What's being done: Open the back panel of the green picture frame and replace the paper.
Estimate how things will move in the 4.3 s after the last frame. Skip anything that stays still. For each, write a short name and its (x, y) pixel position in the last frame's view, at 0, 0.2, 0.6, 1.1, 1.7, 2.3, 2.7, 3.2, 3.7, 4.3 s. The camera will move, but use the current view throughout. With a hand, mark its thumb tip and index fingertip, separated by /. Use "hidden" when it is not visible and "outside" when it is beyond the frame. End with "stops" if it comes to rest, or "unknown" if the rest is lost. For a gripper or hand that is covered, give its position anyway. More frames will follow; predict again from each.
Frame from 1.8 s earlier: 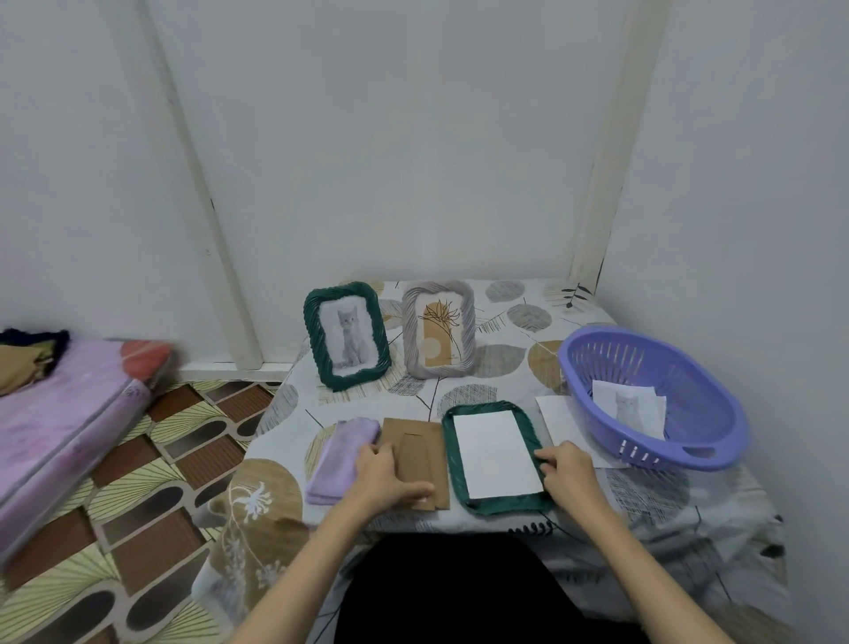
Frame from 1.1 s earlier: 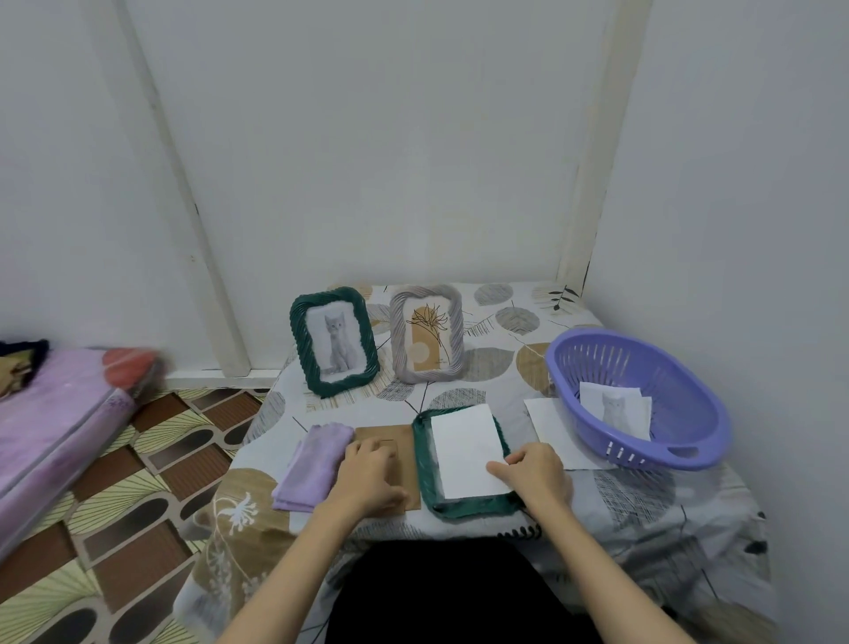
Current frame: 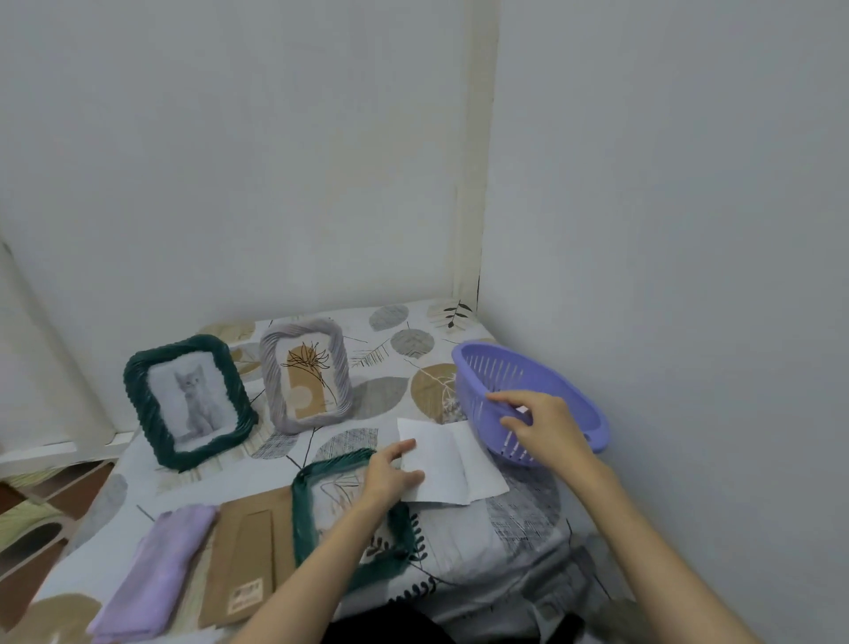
white paper sheet: (432, 461) (455, 462) stops
gray kitten picture: (503, 423) (503, 423) (503, 423) (498, 431) (429, 399) (346, 470) (352, 496) (351, 512) (346, 515) (348, 518)
purple plastic basket: (528, 404) (524, 405) (510, 413) stops
left hand: (422, 476)/(413, 441) (449, 485)/(431, 448) (436, 448)/(425, 430) (469, 442)/(444, 406) (405, 391)/(425, 391) (308, 486)/(312, 455) (321, 534)/(315, 499) (321, 564)/(314, 515) (324, 566)/(320, 513) (323, 569)/(326, 518)
right hand: (505, 417)/(488, 391) (491, 436)/(473, 408) (470, 453)/(463, 432) (516, 466)/(536, 427) (437, 419)/(440, 421) (359, 484)/(356, 455) (376, 519)/(370, 481) (377, 541)/(376, 501) (379, 542)/(374, 502) (385, 547)/(371, 503)

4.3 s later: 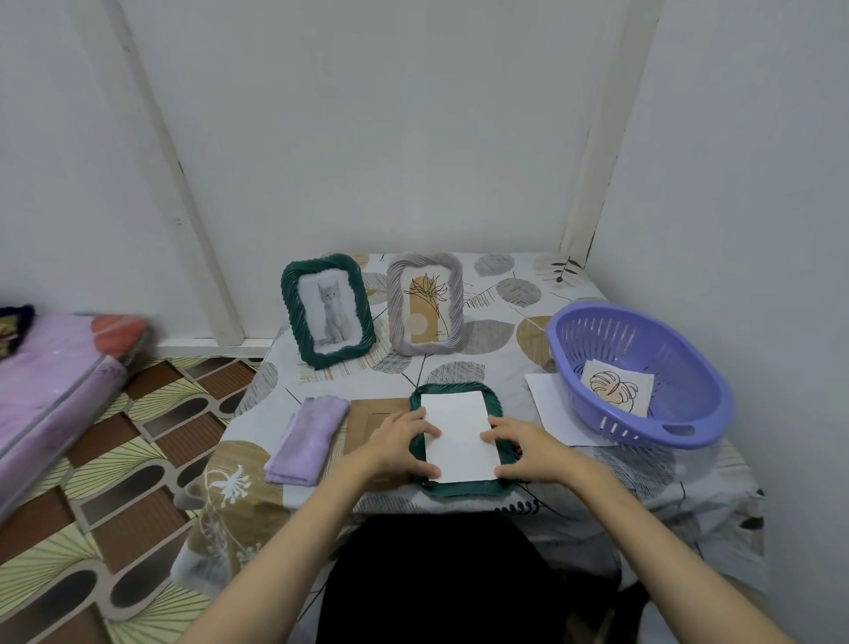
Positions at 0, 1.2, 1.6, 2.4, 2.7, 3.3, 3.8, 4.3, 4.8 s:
brown cardboard back panel: (374, 440) (374, 440) (374, 440) (374, 440) (374, 440) (377, 440) (368, 410) (460, 412) (460, 431)
left hand: (438, 471)/(440, 431) (439, 470)/(437, 418) (437, 471)/(435, 417) (436, 472)/(435, 418) (433, 472)/(433, 418) (399, 426)/(361, 416) (385, 408)/(360, 384) (449, 425)/(425, 387) (447, 450)/(425, 403)
right hand: (494, 466)/(481, 427) (487, 473)/(474, 422) (488, 477)/(474, 422) (490, 473)/(474, 421) (489, 470)/(474, 422) (504, 448)/(500, 423) (497, 429)/(497, 408) (487, 419)/(498, 387) (464, 443)/(494, 403)

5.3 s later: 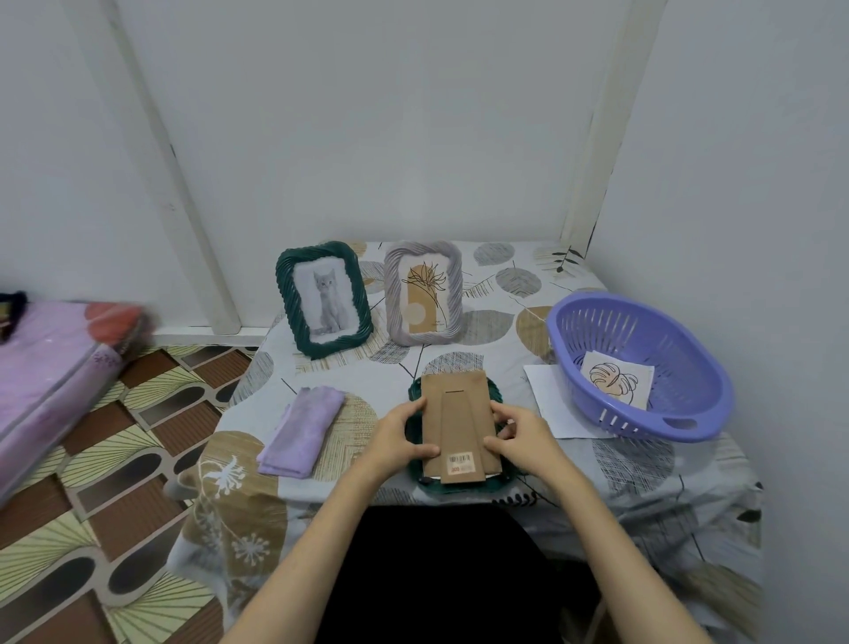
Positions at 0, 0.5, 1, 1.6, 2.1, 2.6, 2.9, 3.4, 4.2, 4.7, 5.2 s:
green picture frame: (459, 436) (459, 436) (459, 436) (459, 436) (459, 436) (459, 436) (459, 436) (459, 436) (459, 436) (459, 429) (483, 373)
left hand: (436, 454)/(420, 397) (437, 453)/(424, 404) (434, 423)/(417, 398) (431, 391)/(423, 372) (432, 391)/(423, 378) (440, 423)/(434, 421) (436, 477)/(436, 451) (436, 476)/(434, 456) (434, 468)/(433, 458) (413, 409)/(410, 406) (425, 394)/(433, 389)
right hand: (483, 438)/(488, 398) (490, 452)/(486, 410) (487, 417)/(494, 398) (482, 394)/(480, 375) (482, 396)/(477, 383) (487, 429)/(481, 412) (494, 474)/(485, 457) (495, 477)/(491, 458) (492, 467)/(490, 465) (496, 446)/(496, 412) (487, 403)/(484, 352)

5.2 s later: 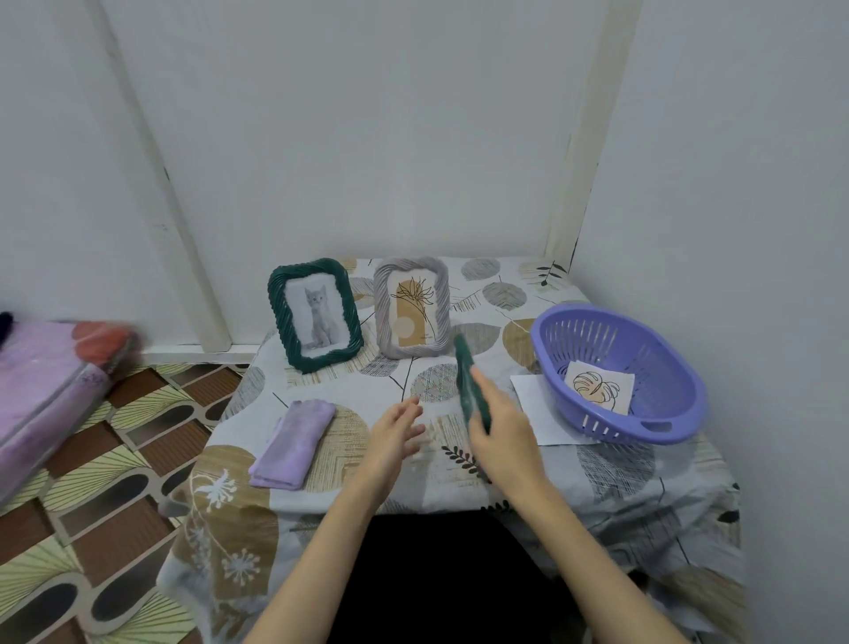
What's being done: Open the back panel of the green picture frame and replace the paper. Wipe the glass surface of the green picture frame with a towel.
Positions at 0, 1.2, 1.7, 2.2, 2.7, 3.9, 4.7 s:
green picture frame: (470, 382) (433, 444) stops
lilac folded towel: (292, 444) (303, 432) (416, 430) (432, 432) (412, 432) (421, 420) (455, 432)
left hand: (415, 404)/(423, 399) (308, 426)/(282, 425) (402, 403)/(405, 398) (395, 430)/(393, 405) stops
right hand: (474, 411)/(470, 362) (450, 483)/(479, 435) (425, 414)/(423, 419) (411, 475)/(429, 441) (424, 476)/(408, 431) (406, 414)/(399, 406) (443, 436)/(437, 436)

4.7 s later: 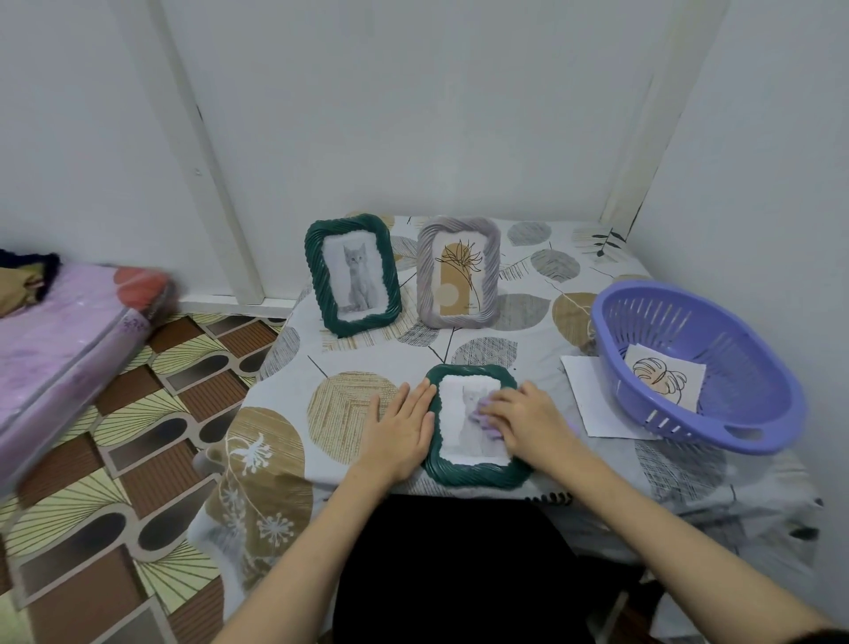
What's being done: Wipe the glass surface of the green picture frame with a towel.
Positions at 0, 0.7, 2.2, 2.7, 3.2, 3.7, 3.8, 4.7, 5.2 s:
green picture frame: (476, 425) (476, 425) (476, 425) (476, 425) (476, 425) (476, 425) (476, 425) (472, 423) (479, 394)
gray kitten picture: (474, 420) (474, 420) (474, 420) (474, 420) (474, 420) (474, 420) (474, 420) (474, 419) (482, 391)
lilac folded towel: (501, 416) (476, 449) (473, 455) (465, 412) (505, 409) (461, 440) (477, 442) (348, 408) (330, 407)
left hand: (429, 411)/(433, 380) (429, 411)/(432, 380) (427, 410)/(431, 379) (429, 412)/(432, 380) (427, 411)/(432, 379) (424, 408)/(433, 377) (425, 408)/(435, 376) (352, 374)/(343, 344) (429, 365)/(403, 344)
right hand: (486, 417)/(479, 416) (463, 460)/(457, 444) (459, 461)/(447, 453) (449, 409)/(439, 401) (505, 427)/(492, 402) (462, 433)/(446, 413) (483, 425)/(485, 399) (497, 414)/(526, 415) (509, 386)/(525, 377)

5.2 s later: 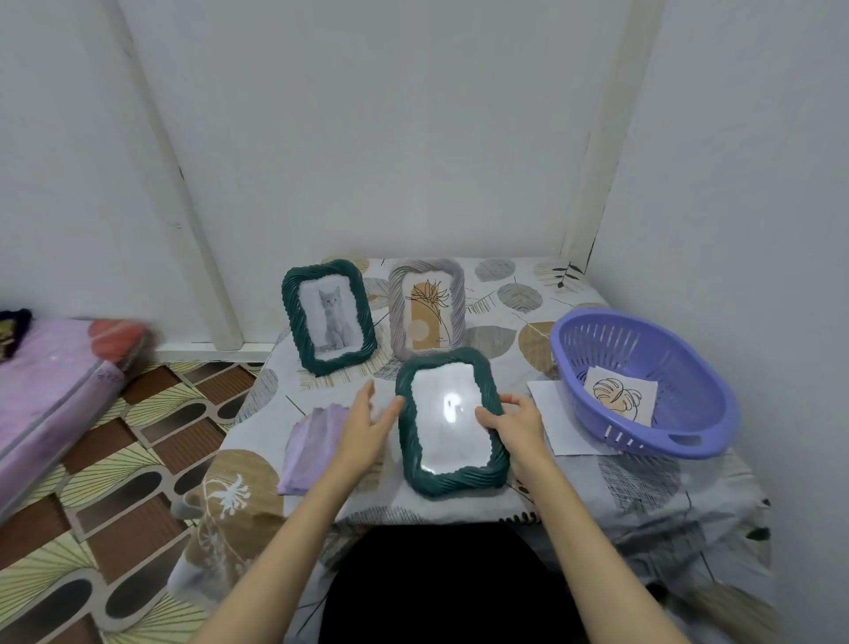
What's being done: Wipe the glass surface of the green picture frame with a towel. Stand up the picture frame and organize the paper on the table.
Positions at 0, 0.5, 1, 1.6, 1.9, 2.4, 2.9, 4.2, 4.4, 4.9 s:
green picture frame: (451, 422) (481, 374) (518, 306) (519, 305) (518, 313) (520, 307) (521, 308) (514, 314) stops
white paper sheet: (565, 418) (565, 418) (565, 418) (565, 418) (565, 418) (565, 418) (565, 418) (565, 418) (565, 418) (583, 417)
gray kitten picture: (451, 418) (482, 372) (520, 301) (519, 302) (517, 310) (519, 305) (520, 307) (514, 315) stops
purple plastic basket: (643, 381) (643, 381) (643, 381) (643, 381) (643, 381) (643, 381) (643, 381) (643, 390) (642, 389) (670, 366)
left hand: (400, 397)/(376, 378) (444, 373)/(436, 341) (490, 316)/(483, 260) (490, 313)/(489, 265) (486, 323)/(487, 272) (485, 321)/(487, 270) (456, 313)/(454, 279) (464, 360)/(474, 342) (530, 397)/(525, 383) (573, 429)/(556, 395)
right hand: (476, 412)/(492, 402) (505, 366)/(526, 307) (548, 308)/(556, 247) (542, 305)/(549, 262) (535, 306)/(556, 260) (538, 279)/(544, 248) (541, 301)/(543, 260) (619, 345)/(621, 307) (696, 391)/(705, 364) (749, 382)/(741, 349)

